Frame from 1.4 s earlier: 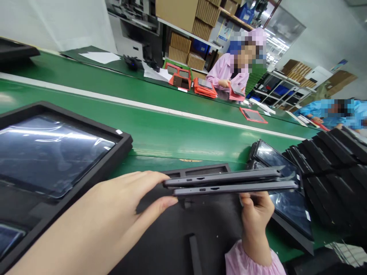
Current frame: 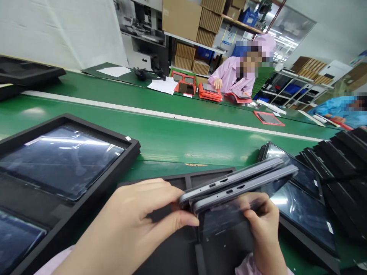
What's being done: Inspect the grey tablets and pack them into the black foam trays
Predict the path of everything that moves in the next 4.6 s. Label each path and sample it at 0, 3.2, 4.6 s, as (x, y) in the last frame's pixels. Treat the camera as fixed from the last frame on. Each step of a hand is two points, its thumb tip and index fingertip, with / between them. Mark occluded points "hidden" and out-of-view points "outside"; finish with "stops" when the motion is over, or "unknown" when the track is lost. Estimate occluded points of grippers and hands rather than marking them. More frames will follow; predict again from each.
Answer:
grey tablet: (232, 180) (230, 208) hidden
grey tablet: (244, 199) (242, 213) (224, 245)
left hand: (200, 209)/(176, 221) (227, 246)/(232, 207) outside/(193, 255)
right hand: (244, 207)/(244, 206) (225, 182)/(214, 194) (241, 198)/(225, 200)

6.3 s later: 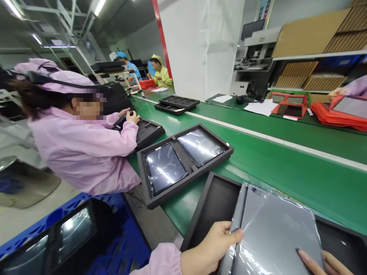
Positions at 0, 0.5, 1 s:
grey tablet: (240, 225) (225, 242) (227, 238)
left hand: (251, 229)/(242, 236) (219, 232)/(215, 230) (220, 237)/(211, 232)

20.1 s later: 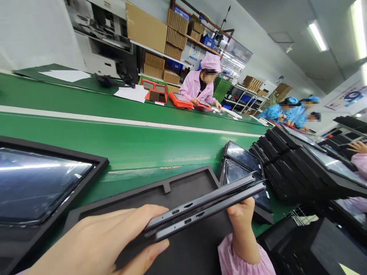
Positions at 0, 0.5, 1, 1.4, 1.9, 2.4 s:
grey tablet: (201, 202) (206, 203) (211, 197) (208, 176) (209, 176) (205, 209)
grey tablet: (211, 212) (217, 213) (220, 207) (215, 188) (217, 189) (215, 214)
right hand: (225, 207)/(222, 205) (226, 210)/(224, 208) (221, 203)/(223, 206) (224, 197)/(223, 196) (224, 197)/(222, 194) (224, 192)/(214, 200)

